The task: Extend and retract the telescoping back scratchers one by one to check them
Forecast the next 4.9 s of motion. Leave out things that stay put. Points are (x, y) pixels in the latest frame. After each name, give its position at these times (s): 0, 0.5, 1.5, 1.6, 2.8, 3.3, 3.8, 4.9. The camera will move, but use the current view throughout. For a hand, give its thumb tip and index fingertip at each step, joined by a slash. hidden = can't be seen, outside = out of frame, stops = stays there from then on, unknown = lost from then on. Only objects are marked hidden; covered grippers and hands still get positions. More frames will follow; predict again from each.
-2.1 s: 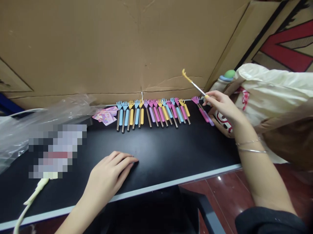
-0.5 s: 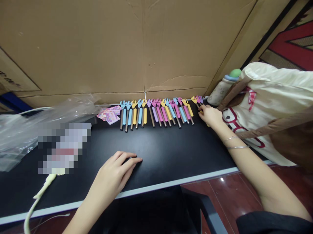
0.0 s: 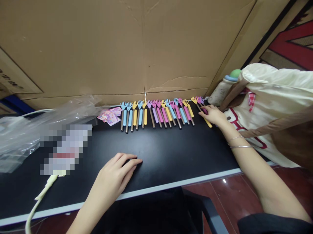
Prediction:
yellow-clawed metal back scratcher: (189, 112) (189, 112) (190, 113) (191, 113) (198, 104) (150, 136) (146, 144) (138, 129)
yellow handle sleeve: (191, 110) (191, 110) (190, 109) (191, 109) (198, 99) (160, 128) (159, 129) (188, 116)
left hand: (134, 166)/(140, 161) (133, 165)/(140, 161) (134, 165)/(140, 162) (133, 165)/(140, 162) (134, 164)/(141, 161) (146, 142)/(149, 137) (144, 145)/(145, 143) (134, 130)/(137, 128)
right hand: (199, 112)/(201, 108) (202, 111)/(201, 108) (190, 114)/(190, 114) (190, 114)/(191, 114) (196, 103)/(193, 104) (160, 137)/(160, 136) (163, 135)/(160, 138) (185, 106)/(187, 111)

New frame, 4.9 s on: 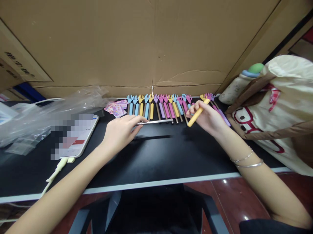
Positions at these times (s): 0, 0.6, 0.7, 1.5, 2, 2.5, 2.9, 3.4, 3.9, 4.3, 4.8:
yellow handle sleeve: (198, 113) (188, 118) (187, 119) (186, 121) (186, 122) (188, 128) (188, 126) (189, 123) (188, 124) (189, 129) (185, 120)
left hand: (141, 124)/(144, 122) (141, 123)/(143, 120) (142, 123)/(144, 120) (142, 125)/(146, 121) (143, 124)/(146, 120) (142, 124)/(151, 120) (143, 125)/(147, 120) (144, 128)/(148, 125) (143, 126)/(148, 121) (144, 127)/(151, 122) (141, 122)/(143, 119)
right hand: (196, 102)/(198, 108) (183, 118)/(178, 118) (181, 120)/(175, 117) (180, 120)/(174, 117) (179, 121)/(173, 117) (179, 131)/(174, 130) (179, 126)/(176, 127) (179, 125)/(177, 120) (178, 127)/(175, 122) (178, 129)/(176, 132) (184, 120)/(185, 119)

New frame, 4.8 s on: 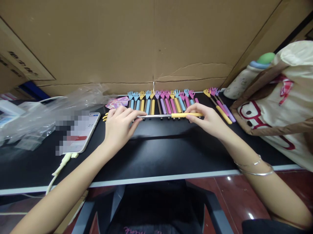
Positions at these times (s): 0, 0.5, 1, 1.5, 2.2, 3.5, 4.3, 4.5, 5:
left hand: (142, 118)/(144, 115) (142, 118)/(144, 115) (139, 117)/(141, 116) (140, 117)/(140, 117) (139, 116)/(142, 113) (141, 119)/(142, 117) (141, 121)/(139, 121) (141, 121)/(140, 122) (144, 122)/(142, 120)
right hand: (186, 115)/(187, 114) (186, 115)/(188, 121) (190, 109)/(189, 107) (196, 104)/(201, 104) (190, 108)/(190, 104) (189, 109)/(190, 108) (190, 111)/(187, 114) (191, 110)/(188, 115) (184, 116)/(184, 116)

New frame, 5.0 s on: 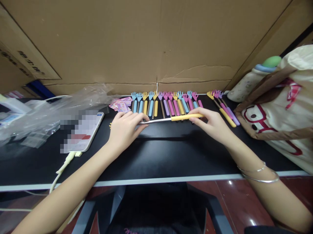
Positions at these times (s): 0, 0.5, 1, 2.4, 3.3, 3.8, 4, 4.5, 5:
yellow-clawed metal back scratcher: (154, 121) (158, 115) (158, 114) (158, 117) (158, 120) stops
yellow handle sleeve: (187, 117) (194, 110) (192, 114) (191, 115) (192, 119) (191, 120) (192, 119) (192, 118) (189, 122)
left hand: (147, 123)/(145, 121) (144, 119)/(140, 120) (140, 116)/(138, 113) (142, 119)/(140, 118) (143, 122)/(140, 121) stops
right hand: (188, 118)/(188, 118) (198, 111)/(195, 109) (196, 114)/(193, 115) (192, 117)/(190, 117) (192, 117)/(192, 125) (191, 118)/(192, 125) (191, 118)/(192, 125) (193, 118)/(193, 120) (188, 124)/(192, 123)

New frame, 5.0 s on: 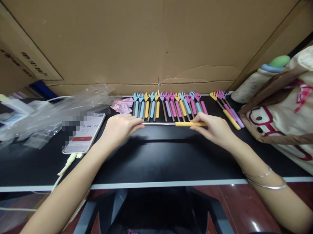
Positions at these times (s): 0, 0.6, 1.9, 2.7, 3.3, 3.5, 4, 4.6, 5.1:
yellow handle sleeve: (191, 124) (192, 122) (192, 124) (191, 124) (193, 116) (193, 117) stops
left hand: (144, 125)/(140, 125) (144, 124)/(141, 123) (147, 126)/(144, 125) (147, 125)/(144, 123) (145, 120)/(144, 116) (144, 121)/(145, 115) (144, 121)/(145, 117) (146, 122)/(146, 119) (146, 122)/(143, 119)
right hand: (191, 126)/(195, 125) (193, 122)/(191, 123) (190, 126)/(190, 125) (187, 125)/(187, 127) (195, 118)/(196, 115) (195, 118)/(197, 117) (195, 118)/(194, 120) (194, 117)/(197, 122) (200, 112)/(200, 117)

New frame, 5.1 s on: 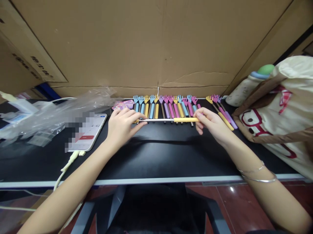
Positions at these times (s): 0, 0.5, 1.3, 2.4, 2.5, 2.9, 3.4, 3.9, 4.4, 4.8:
left hand: (146, 121)/(143, 119) (146, 121)/(143, 120) (146, 123)/(142, 123) (147, 126)/(144, 124) (146, 127)/(143, 126) (142, 122)/(140, 122) (143, 121)/(141, 121) (144, 121)/(142, 122) (143, 124)/(141, 123) (144, 125)/(141, 124)
right hand: (195, 113)/(196, 118) (191, 121)/(193, 120) (189, 124)/(192, 125) (190, 124)/(191, 126) (190, 124)/(191, 127) (189, 122)/(189, 124) (188, 119)/(190, 123) (192, 114)/(191, 117) (187, 121)/(192, 125) (190, 120)/(193, 123)

